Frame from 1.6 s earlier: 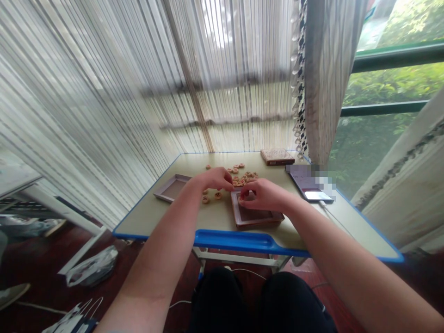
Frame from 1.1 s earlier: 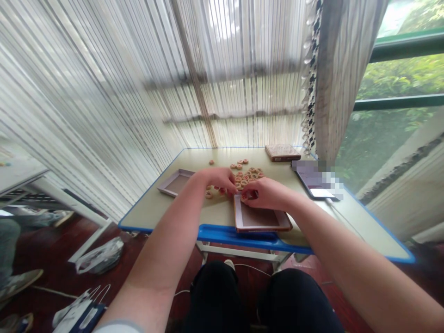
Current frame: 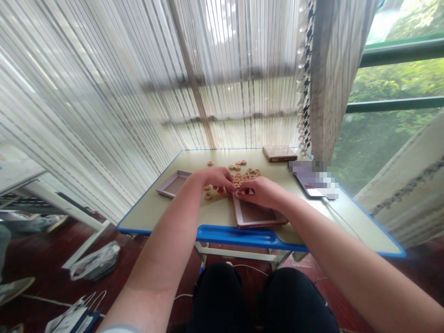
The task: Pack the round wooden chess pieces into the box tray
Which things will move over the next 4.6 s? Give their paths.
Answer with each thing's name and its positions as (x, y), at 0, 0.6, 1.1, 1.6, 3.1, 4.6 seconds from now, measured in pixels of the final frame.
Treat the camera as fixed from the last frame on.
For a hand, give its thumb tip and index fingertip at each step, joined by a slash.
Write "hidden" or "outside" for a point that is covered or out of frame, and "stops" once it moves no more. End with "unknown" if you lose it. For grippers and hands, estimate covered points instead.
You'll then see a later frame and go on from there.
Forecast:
round wooden chess piece: hidden hidden (263, 182) (247, 196) (240, 200) (241, 202)
left hand: (236, 192)/(232, 193) (225, 168)/(219, 164) (228, 172)/(223, 169) (215, 179)/(218, 173) (216, 167)/(219, 166) (242, 168)/(244, 167)
right hand: (240, 196)/(240, 194) (271, 175)/(271, 176) (260, 181)/(264, 180) (250, 198)/(248, 196) (246, 203)/(241, 201) unknown

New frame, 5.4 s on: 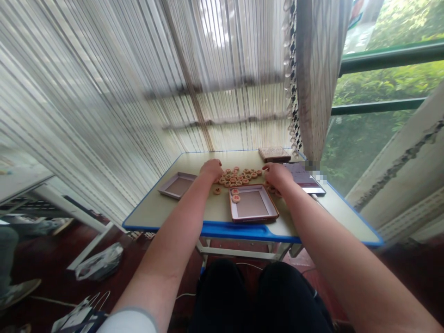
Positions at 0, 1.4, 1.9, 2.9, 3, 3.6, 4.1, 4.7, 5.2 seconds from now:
round wooden chess piece: hidden (260, 177) (245, 188) (235, 190) stops
left hand: (220, 169)/(222, 166) (231, 188)/(229, 188) (230, 190)/(229, 191) (231, 191)/(228, 192) (230, 191)/(228, 192) (230, 191)/(228, 194) (229, 171)/(224, 178) (215, 167)/(216, 164) (227, 170)/(226, 168)
right hand: (264, 172)/(262, 170) (259, 175)/(261, 175) (246, 191)/(245, 187) (235, 192)/(234, 189) (235, 193)/(233, 189) (235, 193)/(234, 190) (243, 197)/(241, 201) (252, 177)/(248, 177) (252, 175)/(248, 173)

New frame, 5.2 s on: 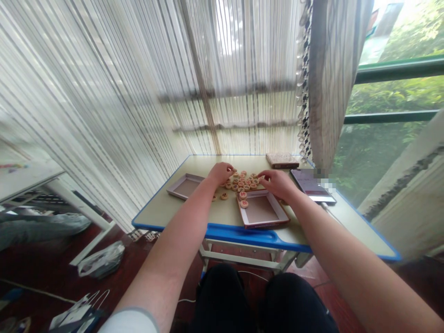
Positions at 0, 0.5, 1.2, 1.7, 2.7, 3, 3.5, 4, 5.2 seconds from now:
round wooden chess piece: hidden hidden (260, 182) (253, 200) (245, 201) stops
left hand: (235, 173)/(234, 172) (251, 176)/(252, 172) (249, 173)/(247, 168) (242, 193)/(235, 194) (241, 194)/(238, 195) (240, 193)/(238, 195) (239, 186)/(238, 190) (248, 181)/(247, 182) (254, 174)/(253, 170)
right hand: (261, 180)/(257, 178) (256, 174)/(255, 176) (257, 181)/(259, 180) (255, 202)/(256, 199) (246, 205)/(250, 202) (246, 204)/(250, 200) (247, 200)/(251, 198) (253, 182)/(257, 186) (255, 179)/(254, 174)

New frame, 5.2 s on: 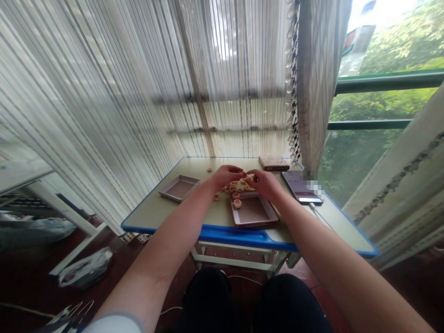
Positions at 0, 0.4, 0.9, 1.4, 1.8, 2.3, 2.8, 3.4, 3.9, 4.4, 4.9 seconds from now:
round wooden chess piece: hidden hidden (248, 176) (249, 209) (245, 212) (241, 213) (240, 213) (239, 212) stops
left hand: (246, 176)/(245, 172) (245, 174)/(245, 172) (242, 170)/(242, 167) (232, 165)/(232, 162) (232, 165)/(232, 163) (231, 165)/(231, 162) (231, 165)/(229, 161) (234, 167)/(235, 166) (233, 165)/(234, 164) (232, 165)/(233, 165) (209, 173)/(213, 171)
right hand: (247, 180)/(246, 175) (247, 179)/(247, 174) (248, 179)/(248, 175) (251, 210)/(251, 206) (248, 214)/(247, 210) (243, 215)/(242, 211) unknown

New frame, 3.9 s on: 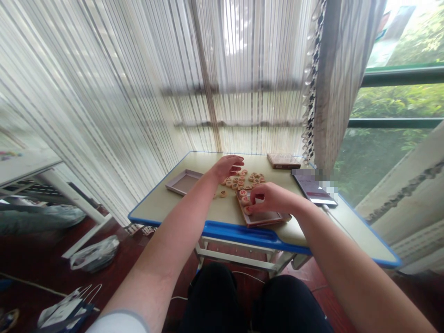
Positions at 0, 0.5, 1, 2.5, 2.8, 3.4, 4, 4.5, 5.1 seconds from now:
round wooden chess piece: hidden hidden hidden hidden hidden hidden (265, 183) (255, 194) (256, 202)
left hand: (243, 160)/(244, 160) (242, 161)/(243, 160) (217, 168)/(220, 166) (238, 175)/(241, 174) (236, 173)/(240, 170) (244, 173)/(247, 173) (232, 161)/(236, 159) (223, 168)/(223, 163) (211, 176)/(213, 164)
right hand: (250, 207)/(253, 204) (252, 211)/(249, 211) (259, 188)/(254, 182) (270, 182)/(263, 179) (275, 185)/(270, 179) (278, 184)/(271, 179) (267, 183)/(266, 182) (257, 200)/(259, 197) (261, 206)/(260, 205)

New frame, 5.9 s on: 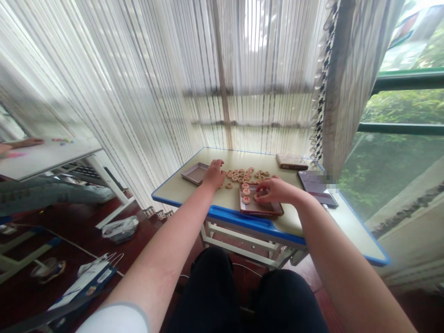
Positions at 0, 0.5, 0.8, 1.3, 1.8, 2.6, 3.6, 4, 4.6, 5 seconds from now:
round wooden chess piece: (256, 197) (255, 197) (252, 198) (247, 199) stops
round wooden chess piece: hidden hidden hidden hidden hidden (277, 187) (275, 186) (260, 196) (255, 203) (255, 205)
right hand: (258, 199)/(258, 195) (258, 199)/(257, 196) (255, 200)/(254, 197) (251, 203)/(250, 198) (249, 202)/(250, 199) unknown

